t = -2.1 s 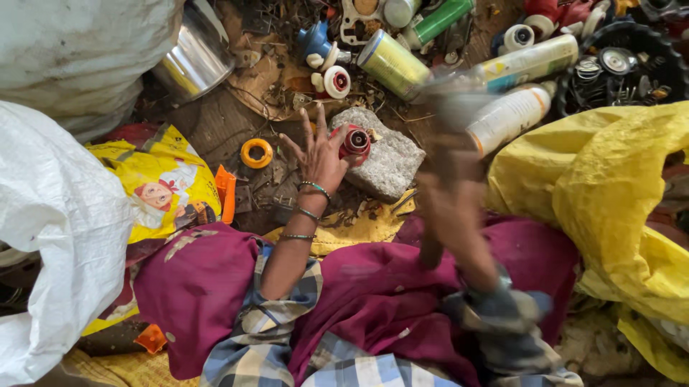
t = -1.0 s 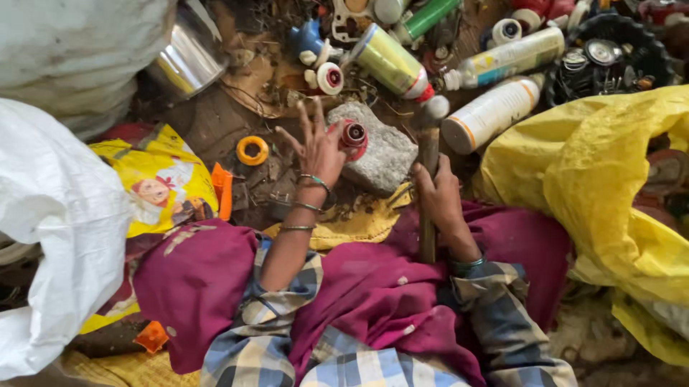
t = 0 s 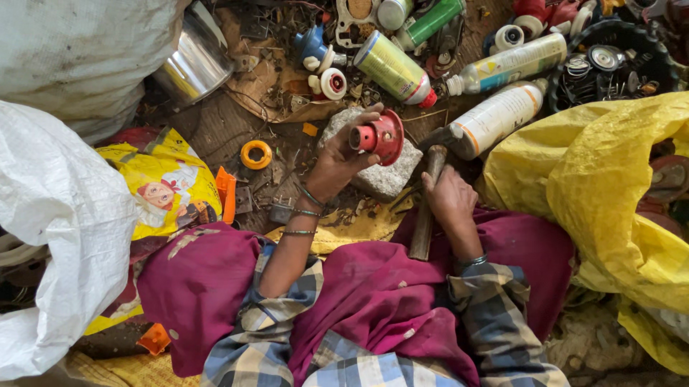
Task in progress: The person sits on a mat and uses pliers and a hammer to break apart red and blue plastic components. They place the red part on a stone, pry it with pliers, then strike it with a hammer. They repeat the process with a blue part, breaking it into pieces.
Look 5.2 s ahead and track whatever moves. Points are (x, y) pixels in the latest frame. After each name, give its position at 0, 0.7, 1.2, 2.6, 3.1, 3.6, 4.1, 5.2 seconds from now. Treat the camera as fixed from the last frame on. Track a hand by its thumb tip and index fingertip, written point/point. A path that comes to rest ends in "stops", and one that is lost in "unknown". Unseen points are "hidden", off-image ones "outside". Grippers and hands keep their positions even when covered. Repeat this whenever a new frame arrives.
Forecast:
red gas regulator part: (379, 138) (399, 177) (400, 170) (401, 169) (404, 167) (637, 236) outside hidden
left hand: (380, 162)/(378, 116) (395, 198)/(412, 160) (385, 193)/(400, 146) (385, 164)/(390, 155) (361, 141)/(364, 136) (321, 154)/(322, 149) (326, 158)/(327, 152) (337, 153)/(338, 148)
right hand: (423, 170)/(443, 166) (432, 160)/(396, 162) (426, 166)/(411, 149) (419, 161)/(409, 150) (430, 152)/(402, 150) (647, 272)/(670, 239) outside (459, 185)/(467, 159)

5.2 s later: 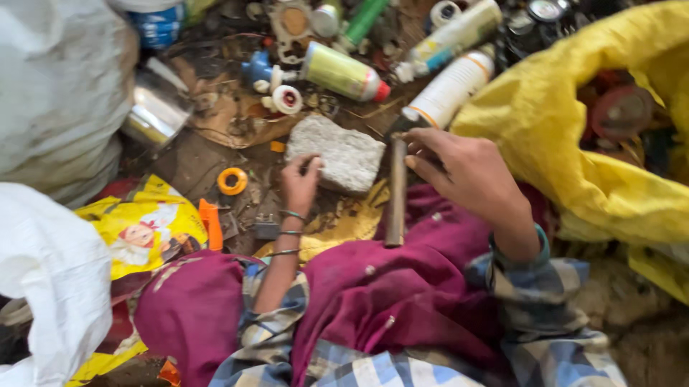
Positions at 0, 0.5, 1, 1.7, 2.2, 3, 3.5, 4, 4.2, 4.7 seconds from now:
left hand: (317, 160)/(318, 156) (330, 155)/(330, 149) (334, 154)/(334, 149) (336, 154)/(337, 148) (330, 152)/(330, 146) (334, 154)/(334, 148) (335, 155)/(336, 149) (336, 161)/(336, 155) (338, 164)/(338, 158) (580, 296)/(602, 266)
right hand: (411, 163)/(414, 138) (373, 162)/(372, 138) (371, 168)/(368, 146) (370, 169)/(368, 148) (371, 171)/(368, 151) (370, 171)/(366, 150) (371, 172)/(366, 151) (501, 73)/(446, 56) (484, 75)/(462, 65) (440, 94)/(433, 93)

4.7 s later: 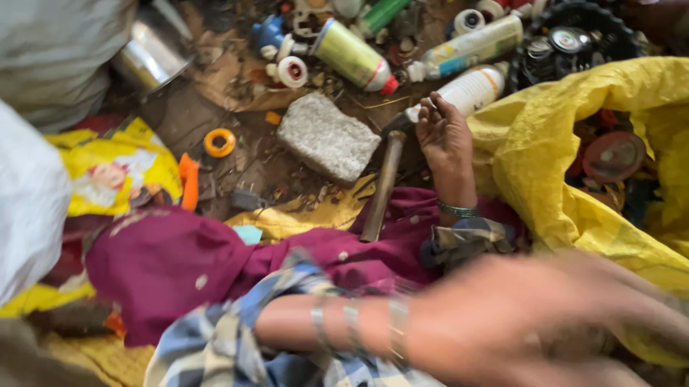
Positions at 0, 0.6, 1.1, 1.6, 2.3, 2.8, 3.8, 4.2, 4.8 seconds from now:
blue gas regulator with white ring: (271, 37) (271, 37) (271, 37) (271, 37) (271, 37) (276, 21) (303, 138) (317, 133) (320, 138)
left hand: (527, 325)/(554, 300) outside outside outside (281, 55)/(258, 29) (293, 43)/(271, 9) (272, 118)/(319, 126) (289, 121)/(340, 139) (299, 118)/(324, 115)
right hand: (443, 99)/(436, 96) (442, 102)/(438, 99) (445, 102)/(439, 97) (448, 107)/(445, 105) (434, 107)/(426, 102) (420, 114)/(414, 110) (322, 166)/(333, 119) (329, 159)/(348, 118) (326, 169)/(357, 120)

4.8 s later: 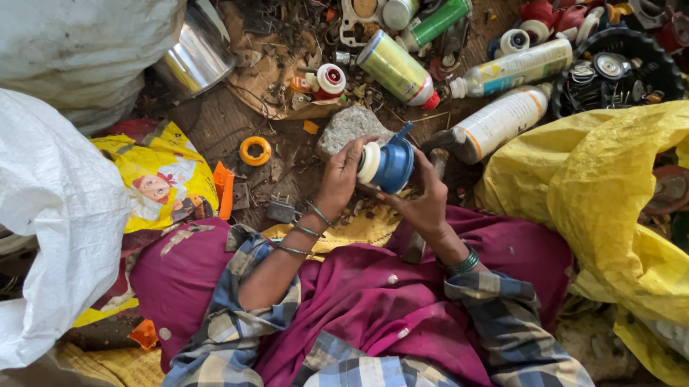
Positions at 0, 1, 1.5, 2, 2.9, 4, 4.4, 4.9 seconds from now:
hammer with wooden handle: (432, 189) (432, 189) (432, 189) (432, 189) (433, 183) (513, 161) (453, 173) (423, 198)
blue gas regulator with white ring: (386, 164) (387, 159) (369, 149) (371, 149) (361, 137) (366, 139) (361, 132) (368, 142)
left hand: (357, 140)/(377, 137) (389, 172)/(366, 139) (368, 159)/(348, 132) (371, 163)/(354, 132) (362, 152)/(343, 120) (367, 157)/(349, 121) stops
right hand: (378, 193)/(414, 145) (387, 182)/(413, 145) (378, 174)/(389, 139) (448, 172)/(467, 152) (420, 172)/(423, 172) (477, 207)/(470, 187) (444, 207)/(447, 192) (414, 202)/(417, 190)

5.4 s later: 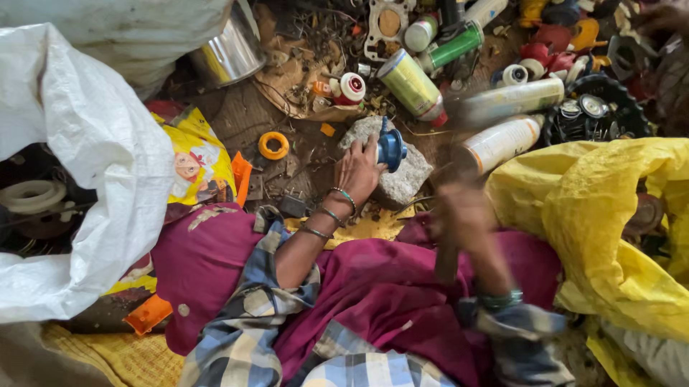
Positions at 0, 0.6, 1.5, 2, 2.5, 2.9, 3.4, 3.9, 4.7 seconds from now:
hammer with wooden handle: (461, 183) (527, 142) (474, 202) (442, 198) (602, 231) (450, 191) (440, 206) stops
blue gas regulator with white ring: (389, 149) (389, 149) (390, 155) (396, 160) (397, 161) (387, 155) (390, 169) (381, 162) (389, 158)
left hand: (385, 169)/(373, 134) (386, 169)/(378, 136) (380, 175)/(377, 141) (387, 178)/(387, 144) (387, 180)/(386, 146) (382, 176)/(374, 146) (377, 149)/(376, 156) (365, 142)/(366, 145) (388, 170)/(375, 131)
right hand: (445, 183)/(437, 191) (493, 179)/(475, 181) (477, 210)/(460, 221) (449, 202)/(440, 210) (535, 200)/(505, 208) (455, 202)/(440, 217) (431, 210)/(425, 216) (433, 207)/(426, 214) (432, 209)/(427, 210)

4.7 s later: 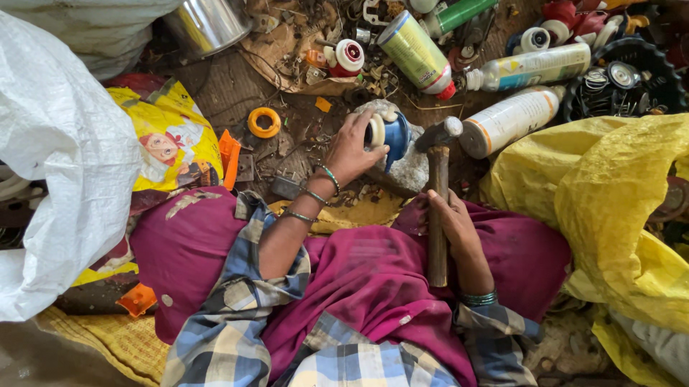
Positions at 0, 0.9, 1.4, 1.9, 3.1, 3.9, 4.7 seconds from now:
hammer with wooden handle: (438, 189) (441, 187) (616, 190) (507, 178) (500, 174) (627, 179) (677, 243)
left hand: (386, 149)/(373, 105) (383, 150)/(374, 109) (388, 156)/(383, 109) (387, 154)/(382, 111) (386, 152)/(379, 111) (391, 155)/(385, 112) (393, 159)/(390, 114)
right hand: (433, 193)/(427, 193) (424, 197)/(430, 191) (544, 232)/(584, 193) (479, 213)/(480, 204) (486, 204)/(490, 190) (618, 230)/(580, 206) (538, 215)/(530, 200)

